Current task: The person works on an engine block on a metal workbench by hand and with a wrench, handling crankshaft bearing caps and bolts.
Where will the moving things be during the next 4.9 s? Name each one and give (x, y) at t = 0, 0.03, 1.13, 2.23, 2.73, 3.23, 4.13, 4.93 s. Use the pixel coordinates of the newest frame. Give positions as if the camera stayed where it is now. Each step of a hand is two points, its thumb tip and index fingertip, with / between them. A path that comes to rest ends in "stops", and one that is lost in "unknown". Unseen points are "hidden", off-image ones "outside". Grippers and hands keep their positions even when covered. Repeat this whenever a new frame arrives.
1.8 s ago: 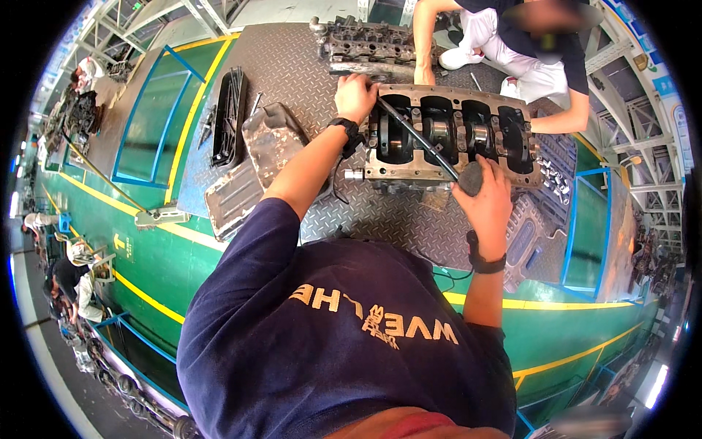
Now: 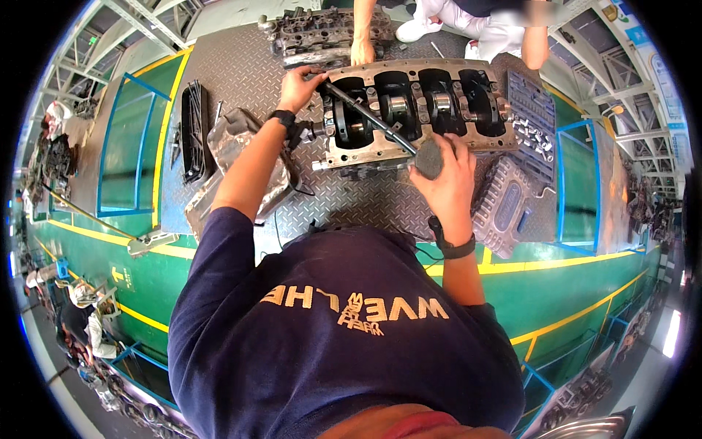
right hand: (421, 169)/(439, 137) (419, 170)/(437, 138) (417, 183)/(446, 134) (429, 169)/(447, 123) (429, 171)/(445, 128) (426, 174)/(444, 131) (428, 170)/(448, 130) (419, 175)/(442, 136)

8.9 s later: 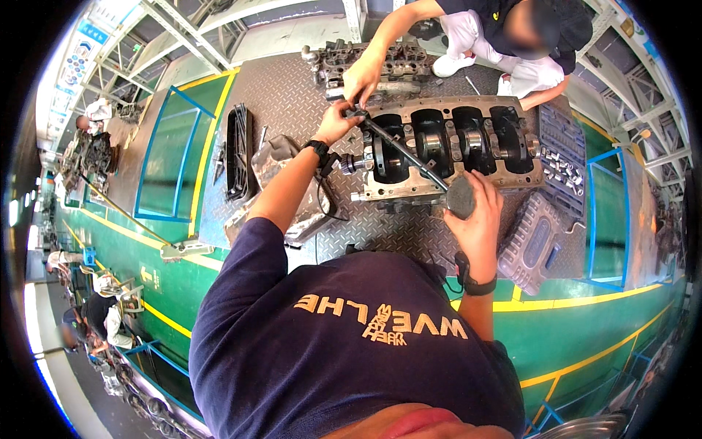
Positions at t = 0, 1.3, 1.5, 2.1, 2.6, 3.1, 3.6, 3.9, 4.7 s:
left hand: (361, 120)/(354, 110) (362, 116)/(356, 112) (363, 116)/(356, 113) (364, 115)/(359, 112) (363, 117)/(359, 112) (363, 117)/(360, 115) (362, 118)/(358, 116) (363, 118)/(360, 115) (360, 97)/(354, 96)

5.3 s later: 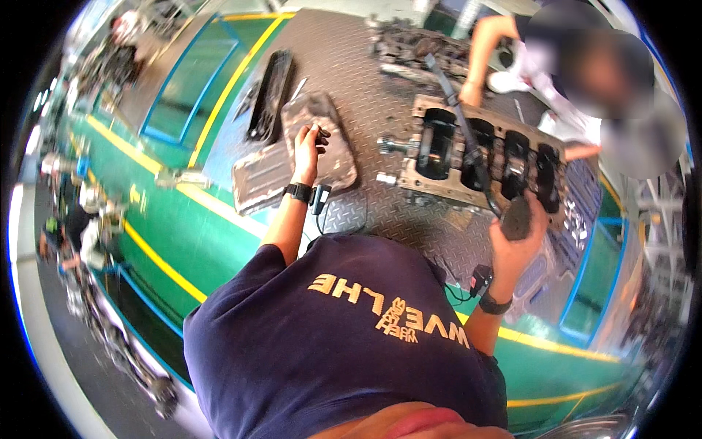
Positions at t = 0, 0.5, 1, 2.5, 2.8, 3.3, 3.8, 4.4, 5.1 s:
black oil pickup tube with round strainer: (472, 145) (390, 93) (370, 114) (288, 119) (275, 120) (270, 122) (268, 129) (241, 159) (246, 148)
left hand: (314, 126)/(320, 132) (245, 171)/(252, 172) (258, 143)/(263, 142) (220, 95)/(222, 90) (221, 89)/(220, 85) (234, 95)/(229, 89) (224, 101)/(231, 103) (165, 182)/(172, 183) (189, 156)/(196, 156)
right hand: (498, 221)/(527, 194) (456, 171)/(425, 136) (443, 195)/(463, 155) (339, 182)/(377, 139) (336, 191)/(373, 151) (338, 194)/(361, 153) (326, 178)/(340, 135) (262, 172)/(255, 142) (277, 176)/(279, 154)

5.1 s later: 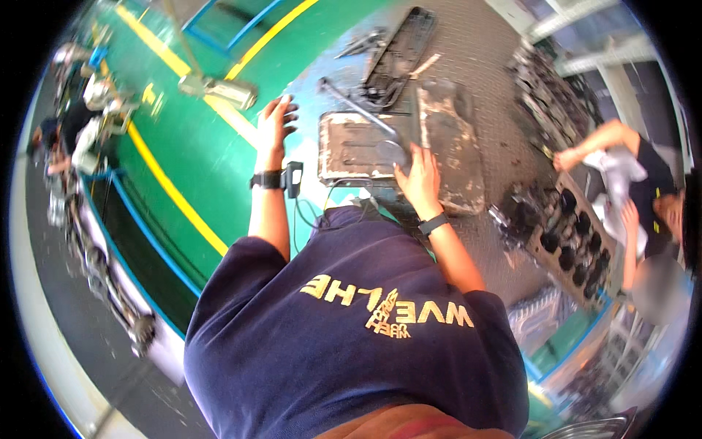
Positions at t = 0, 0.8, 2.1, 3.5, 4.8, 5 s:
steel crankshaft: (562, 235) (562, 235) (576, 240) (574, 235) (577, 247) (577, 247)
left hand: (287, 98)/(291, 99) (492, 139)/(486, 133) (555, 223)/(561, 196) (550, 216)/(553, 190) (278, 253)/(262, 244) (276, 261)/(262, 251)
right hand: (398, 167)/(412, 144) (505, 257)/(515, 252) (581, 288)/(591, 289) (597, 271)/(607, 270) (601, 266)/(607, 264) (602, 264)/(606, 263)

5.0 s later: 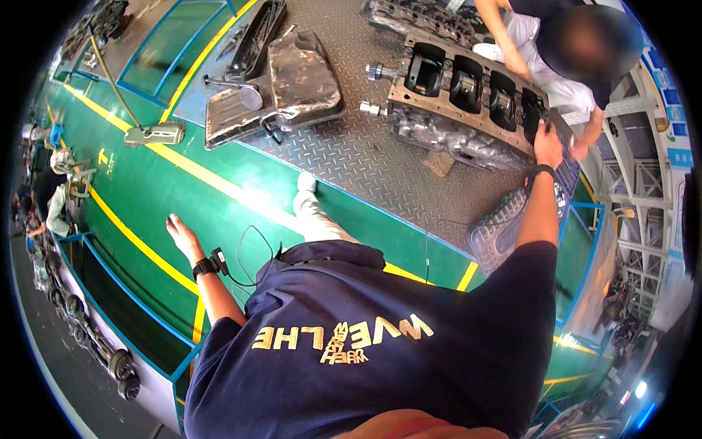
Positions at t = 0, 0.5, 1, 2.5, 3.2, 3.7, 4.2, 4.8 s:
left hand: (173, 214)/(168, 217) (220, 153)/(210, 147) (353, 81)/(354, 73) (400, 81)/(398, 73) (404, 69)/(393, 59) (408, 71)/(400, 62) stops
right hand: (542, 122)/(551, 125) (545, 123)/(549, 129) (564, 140)/(563, 144) (560, 143)/(560, 145) (556, 138)/(554, 144) stops

